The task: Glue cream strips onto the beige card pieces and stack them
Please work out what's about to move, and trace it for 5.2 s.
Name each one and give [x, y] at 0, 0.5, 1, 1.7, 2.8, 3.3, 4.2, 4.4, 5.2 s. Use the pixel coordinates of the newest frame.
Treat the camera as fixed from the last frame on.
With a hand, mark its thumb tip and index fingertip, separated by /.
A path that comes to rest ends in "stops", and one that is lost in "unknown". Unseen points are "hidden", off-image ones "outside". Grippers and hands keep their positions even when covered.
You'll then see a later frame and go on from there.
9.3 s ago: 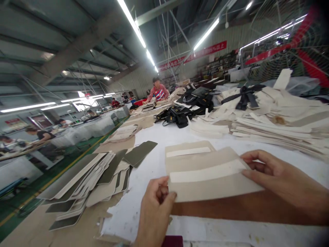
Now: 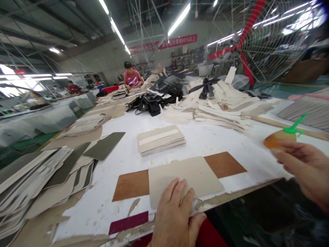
glue bottle with green nozzle: [280, 140] [280, 141] [280, 142] [248, 168] [229, 163] [232, 162] [231, 159] [222, 159] [181, 172]

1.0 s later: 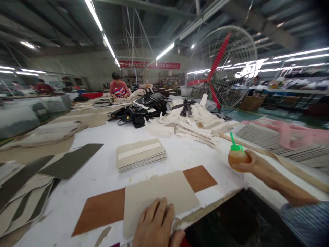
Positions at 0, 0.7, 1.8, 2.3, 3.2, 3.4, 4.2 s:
glue bottle with green nozzle: [239, 158] [218, 183] [203, 179] [204, 178] [204, 174] [197, 175] [160, 191]
left hand: [179, 231]/[172, 208] [183, 232]/[174, 209] [183, 232]/[175, 209] [183, 231]/[174, 210] [184, 232]/[175, 210] [187, 235]/[175, 213] [190, 237]/[175, 216]
right hand: [230, 161]/[234, 159] [210, 186]/[213, 173] [194, 179]/[198, 176] [196, 178]/[200, 175] [195, 172]/[200, 169] [187, 170]/[191, 169] [153, 193]/[158, 186]

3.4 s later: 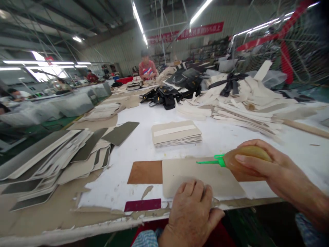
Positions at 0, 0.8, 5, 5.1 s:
glue bottle with green nozzle: [246, 161] [199, 167] outside outside
left hand: [223, 211]/[210, 190] [226, 214]/[210, 192] [167, 183]/[168, 185] [172, 188]/[171, 188]
right hand: [233, 154]/[236, 153] [192, 168]/[195, 163] [227, 185]/[232, 192] [229, 186]/[231, 192]

